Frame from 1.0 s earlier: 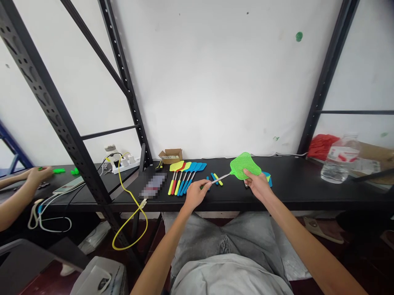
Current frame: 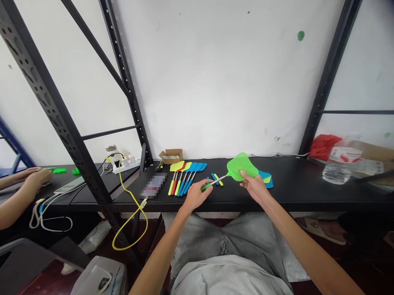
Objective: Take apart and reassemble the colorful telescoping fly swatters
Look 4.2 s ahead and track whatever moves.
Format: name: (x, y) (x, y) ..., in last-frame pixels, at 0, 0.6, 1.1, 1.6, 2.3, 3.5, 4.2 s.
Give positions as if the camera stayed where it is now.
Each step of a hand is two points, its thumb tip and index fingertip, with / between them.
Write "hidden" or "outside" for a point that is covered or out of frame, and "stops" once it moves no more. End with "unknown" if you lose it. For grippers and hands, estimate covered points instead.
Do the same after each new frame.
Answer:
green fly swatter: (231, 173) (203, 171) (205, 175) (201, 175) stops
blue handle grip: (208, 179) (208, 179) (208, 179) (208, 179) (211, 185) (213, 184) (215, 188)
telescoping metal rod: hidden (247, 177) (247, 177) (247, 177) (249, 180) (253, 166) (256, 170)
left hand: (211, 187)/(213, 183) (197, 184)/(200, 181) (200, 186)/(203, 185) (209, 186)/(210, 184) (209, 191)/(215, 185) (207, 190)/(216, 180) (217, 189)/(221, 184)
right hand: (240, 172)/(240, 171) (229, 180)/(225, 181) (228, 181)/(225, 183) (228, 183)/(224, 183) (250, 177)/(250, 179) (248, 174)/(251, 179) (245, 172)/(242, 172)

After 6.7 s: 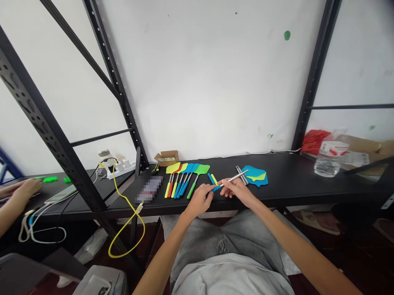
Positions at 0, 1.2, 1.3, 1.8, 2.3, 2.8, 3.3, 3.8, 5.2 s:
telescoping metal rod: (234, 178) (226, 178) (226, 178) stops
right hand: (222, 180)/(218, 186) (238, 168)/(236, 168) (237, 169)/(236, 169) (234, 170)/(232, 171) (234, 173)/(233, 174) (233, 176)/(233, 179) (234, 173)/(232, 172) (254, 173)/(260, 163) (250, 177)/(254, 172)

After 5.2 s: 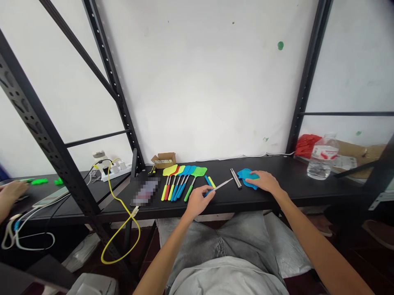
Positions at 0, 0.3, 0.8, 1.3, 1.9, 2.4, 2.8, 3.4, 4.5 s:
blue swatter head: (249, 175) (250, 174) (251, 175) (253, 173) (255, 166) (262, 172) (261, 170) (245, 183) (248, 173)
right hand: (246, 179)/(251, 174) (247, 178)/(253, 175) (249, 177)/(254, 172) (252, 173)/(254, 174) (266, 172)/(264, 171) (272, 167)/(274, 165) (262, 161)/(264, 157) (243, 177)/(239, 174) (249, 171)/(247, 162)

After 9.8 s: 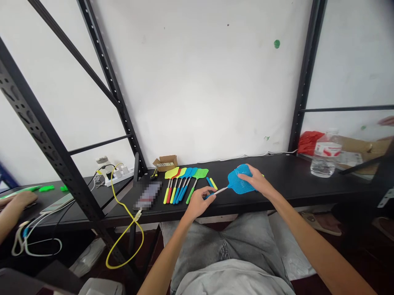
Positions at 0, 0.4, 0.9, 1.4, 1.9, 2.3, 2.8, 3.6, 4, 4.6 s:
blue handle grip: (209, 196) (189, 186) (191, 192) (193, 199) (193, 199) (193, 199) (193, 199) hidden hidden hidden
telescoping metal rod: (222, 190) (194, 177) (200, 183) stops
blue swatter head: (242, 179) (201, 166) (206, 174) stops
blue handle grip: (209, 182) (209, 182) (209, 182) (209, 182) (207, 185) (210, 185) (211, 186) (215, 187) stops
telescoping metal rod: hidden (240, 177) (240, 177) (240, 177) (236, 177) (238, 179) (239, 177) (248, 166) (241, 173) (240, 174)
yellow handle grip: (214, 183) (214, 183) (214, 183) (214, 183) (214, 183) (214, 183) (214, 183) (226, 182) hidden hidden
left hand: (215, 195)/(216, 192) (191, 191)/(197, 181) (209, 196)/(209, 189) (217, 200)/(220, 191) (217, 198)/(216, 191) (216, 197)/(214, 194) (213, 196)/(212, 198) (208, 192)/(213, 188) stops
right hand: (239, 174)/(239, 171) (240, 172)/(239, 167) (234, 179)/(232, 176) (242, 181)/(241, 179) (244, 185)/(242, 182) (246, 186)/(246, 188) (245, 182)/(246, 186) (240, 168)/(240, 169) (232, 171)/(229, 177) (232, 172)/(230, 179)

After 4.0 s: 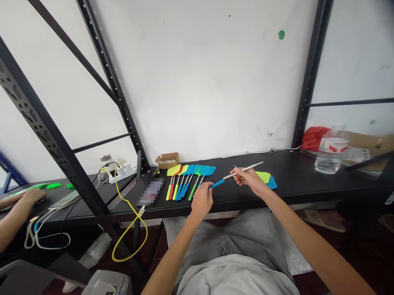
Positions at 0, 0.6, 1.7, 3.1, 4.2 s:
blue handle grip: (217, 184) (217, 185) (215, 183) (210, 190) (210, 190)
telescoping metal rod: (243, 170) (242, 171) (231, 174) (224, 180) (225, 181)
right hand: (234, 168)/(231, 174) (234, 169)/(232, 176) (233, 168)/(231, 170) (266, 191)/(265, 167) (288, 179)/(280, 175)

